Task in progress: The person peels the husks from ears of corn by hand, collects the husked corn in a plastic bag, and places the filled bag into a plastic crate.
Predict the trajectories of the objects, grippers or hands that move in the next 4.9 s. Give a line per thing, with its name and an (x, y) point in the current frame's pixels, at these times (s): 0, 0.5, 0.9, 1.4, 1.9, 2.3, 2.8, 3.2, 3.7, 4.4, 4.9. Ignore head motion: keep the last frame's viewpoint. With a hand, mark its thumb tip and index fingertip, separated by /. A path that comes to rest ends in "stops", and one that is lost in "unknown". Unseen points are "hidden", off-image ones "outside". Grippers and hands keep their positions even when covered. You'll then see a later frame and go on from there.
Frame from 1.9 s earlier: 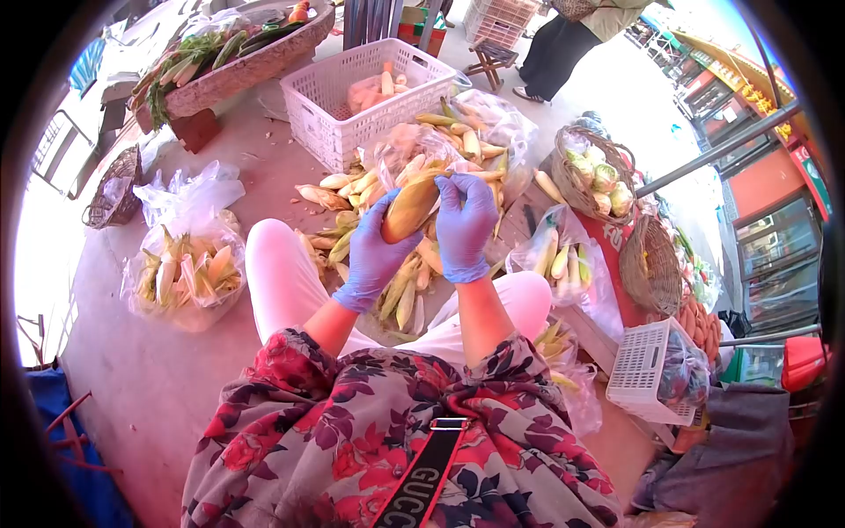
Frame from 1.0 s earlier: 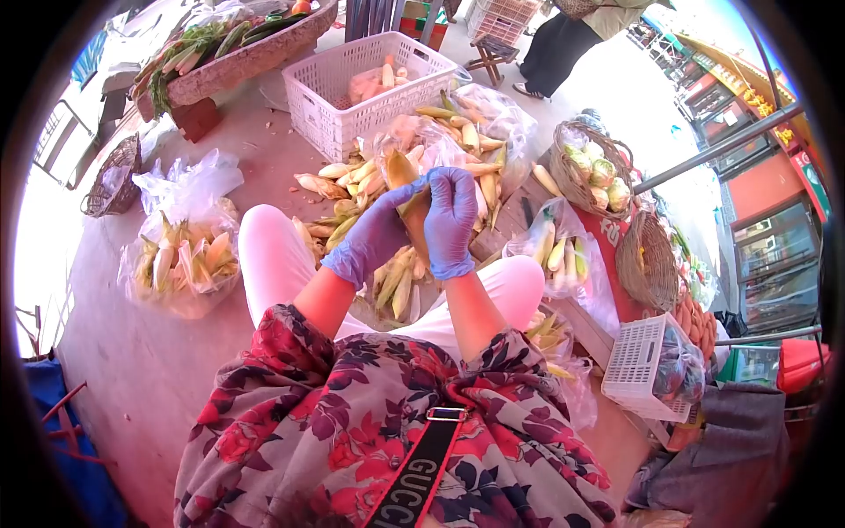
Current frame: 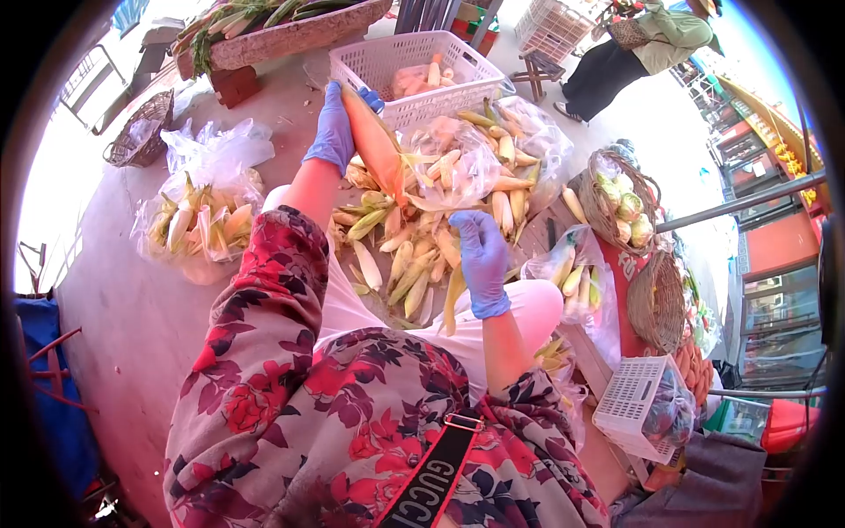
ear of corn: (374, 145) (403, 166) (419, 184) (431, 238) (400, 184) (426, 219) (422, 209) (446, 216) (440, 202) (421, 196) (396, 203)
bunch of corn husks: hidden hidden hidden hidden (613, 205) (635, 399) (567, 435) hidden hidden hidden hidden
left hand: (336, 83)/(368, 90) (385, 109)/(414, 120) (434, 185)/(444, 174) (448, 262)/(448, 238) (389, 142)/(436, 169) (424, 193)/(452, 194) (416, 188)/(442, 193) (443, 210)/(454, 196) (446, 243)/(433, 193) (425, 217)/(437, 196) (384, 152)/(405, 165)
right hand: (460, 222)/(461, 220) (392, 235)/(386, 234) (385, 251)/(390, 249) (401, 292)/(401, 282) (614, 187)/(616, 206) (634, 390)/(628, 396) (544, 428)/(538, 432) (579, 341)/(584, 335) (457, 191)/(460, 176) (486, 203)/(478, 188) (451, 218)/(438, 206)

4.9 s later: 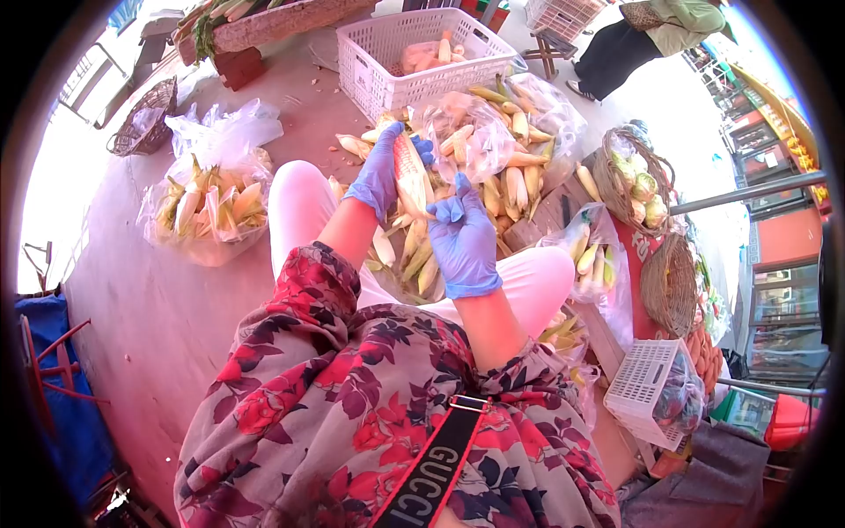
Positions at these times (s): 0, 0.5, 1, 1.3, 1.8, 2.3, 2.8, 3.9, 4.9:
ear of corn: (411, 174) (414, 155) (430, 169) (434, 191) (443, 210) (476, 182) (467, 149) (473, 132) (488, 138)
bunch of corn husks: hidden hidden hidden hidden hidden hidden (441, 243) (383, 126) (632, 352)
left hand: (397, 123)/(419, 137) (388, 110)/(431, 120) (417, 103)/(456, 109) (417, 121)/(438, 125) (412, 154)/(427, 164) (484, 224)/(482, 184) (464, 207)/(457, 203) (386, 101)/(384, 103) (406, 146)/(411, 149)
right hand: (469, 188)/(456, 176) (449, 206)/(460, 190) (439, 210)/(434, 197) (447, 226)/(436, 208) (478, 168)/(463, 171) (523, 152)/(489, 148) (463, 147)/(468, 137) (472, 129)/(479, 136) (626, 343)/(623, 348)

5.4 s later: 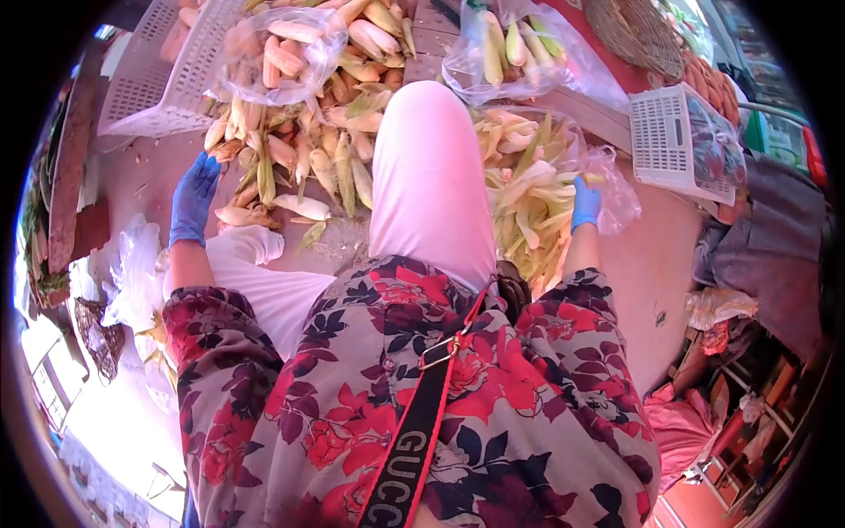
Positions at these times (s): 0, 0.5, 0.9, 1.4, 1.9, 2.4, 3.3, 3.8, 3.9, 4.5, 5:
ear of corn: (265, 178) (265, 178) (285, 185) (289, 160) (267, 127) (281, 203) (201, 204) (177, 226) (195, 190) (200, 188) (242, 189)
left hand: (197, 170)/(205, 156) (139, 191)/(143, 181) (120, 216)/(121, 204) (124, 203)/(127, 193) (270, 182)/(235, 159) (245, 195)/(226, 191) (135, 240)/(155, 211) (106, 228)/(118, 221) (93, 234)/(112, 226) (109, 245)/(126, 193) (217, 219)/(221, 206)
right hand: (576, 175)/(583, 184) (305, 108)/(311, 115) (288, 186)/(292, 180) (273, 158)/(278, 155) (228, 119)/(235, 109) (266, 176)/(268, 165) (179, 289)/(171, 291) (263, 360)/(258, 339) (226, 346)/(224, 286) (227, 282)/(200, 227) (236, 234)/(228, 213)

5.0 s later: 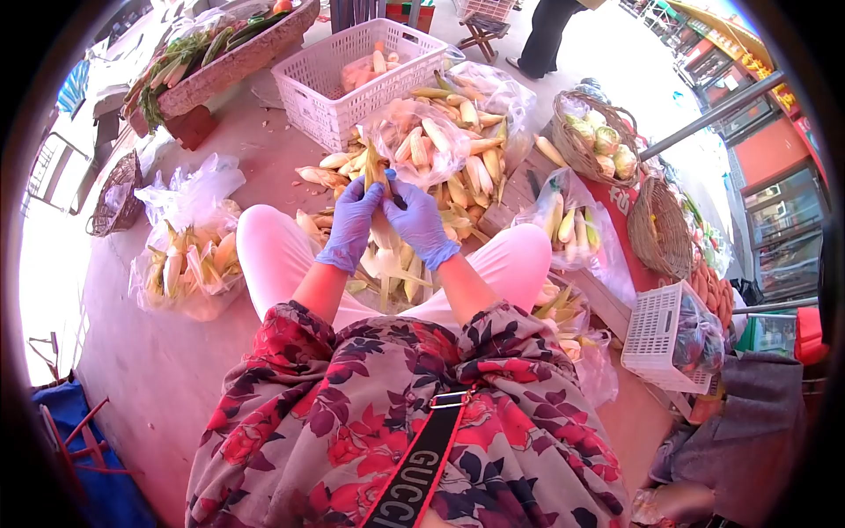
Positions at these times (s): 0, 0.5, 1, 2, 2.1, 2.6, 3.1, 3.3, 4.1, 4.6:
ear of corn: (378, 191) (400, 215) (425, 199) (363, 172) (331, 161) (375, 175) (345, 178) (352, 195) (378, 190) (432, 134)
bunch of corn husks: hidden hidden hidden hidden hidden hidden hidden hidden (425, 203) (534, 193)
left hand: (378, 183)/(381, 180) (395, 208)/(399, 205) (382, 199)/(390, 207) (358, 153)/(374, 150) (314, 131)/(337, 132) (390, 156)/(392, 147) (364, 155)/(372, 149) (380, 178)/(389, 179) (392, 223)/(384, 205) (470, 170)/(481, 143)
right hand: (385, 197)/(386, 185) (417, 180)/(415, 191) (460, 150)/(450, 153) (433, 150)/(423, 154) (433, 159)/(421, 170) (364, 206)/(382, 149) (357, 225)/(373, 204) (383, 255)/(378, 244) (413, 203)/(430, 189) (581, 179)/(571, 177)

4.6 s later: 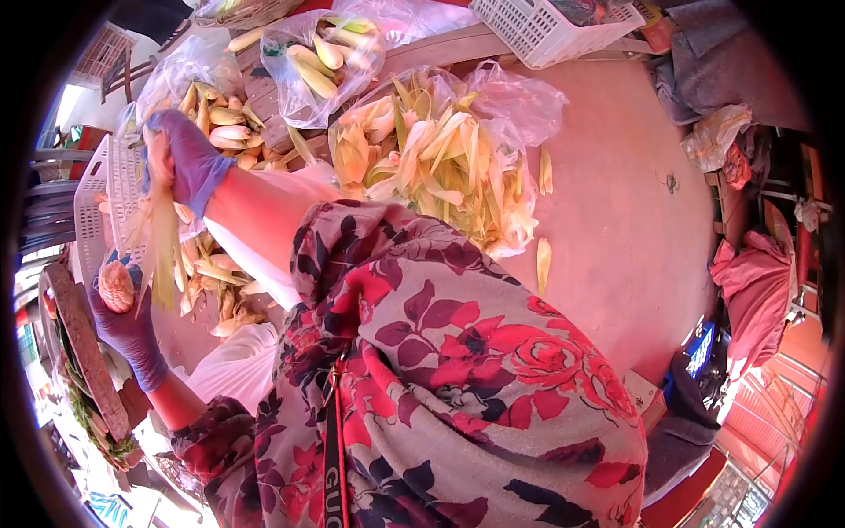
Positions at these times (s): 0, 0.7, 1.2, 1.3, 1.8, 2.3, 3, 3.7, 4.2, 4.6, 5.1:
ear of corn: (118, 285) (165, 294) (166, 270) (179, 269) (188, 200) stops
ear of corn: hidden hidden hidden hidden (197, 294) (197, 294) (199, 289) (174, 289) (146, 326) (149, 348) (148, 361)
bunch of corn husks: (161, 198) (429, 167) hidden hidden hidden hidden hidden hidden hidden hidden hidden
left hand: (136, 276)/(109, 267) (143, 297)/(149, 274) (133, 298)/(141, 271) (148, 290)/(157, 272) (131, 351)/(133, 345) (130, 366)/(131, 362) (128, 370)/(127, 364) (200, 287)/(196, 289) (163, 318)/(148, 313) (157, 340)/(146, 341) (124, 358)/(129, 339)
right hand: (161, 115)/(155, 133) (447, 194)/(459, 179) (147, 229)/(136, 196) (165, 303)/(152, 268) (191, 224)/(196, 204) (236, 286)/(242, 274) (219, 279)/(224, 282) (170, 267)/(178, 272) (149, 300)/(149, 299) (146, 325)/(149, 316) (134, 346)/(137, 350)

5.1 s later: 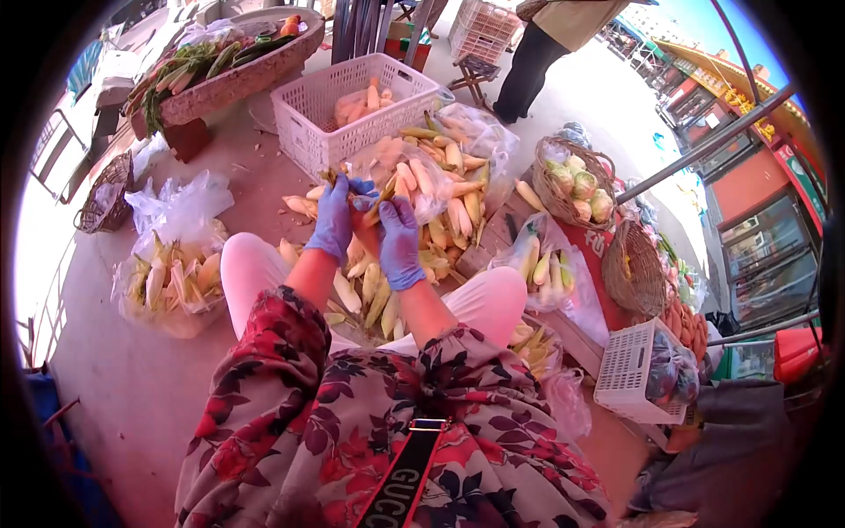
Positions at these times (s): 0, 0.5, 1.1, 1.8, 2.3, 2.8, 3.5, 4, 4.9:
ear of corn: (357, 211) (328, 193) (344, 196) (407, 202) (427, 172) (357, 200) (373, 220) (328, 204) (406, 208)
bunch of corn husks: hidden hidden hidden hidden (388, 240) (373, 290) (383, 271) (422, 190) (522, 376)
left hand: (342, 172)/(360, 180) (282, 151)/(298, 150) (306, 172)/(318, 161) (397, 236)/(377, 209) (385, 236)/(386, 213) (386, 207)/(377, 196) (362, 236)/(364, 212) (345, 191)/(340, 187) (403, 204)/(407, 194)
right hand: (384, 201)/(381, 205) (408, 243)/(404, 251) (340, 230)/(356, 195) (398, 190)/(403, 199) (396, 208)/(395, 203) (356, 247)/(362, 240) (370, 214)/(366, 207) (485, 161)/(477, 160) (569, 361)/(583, 366)

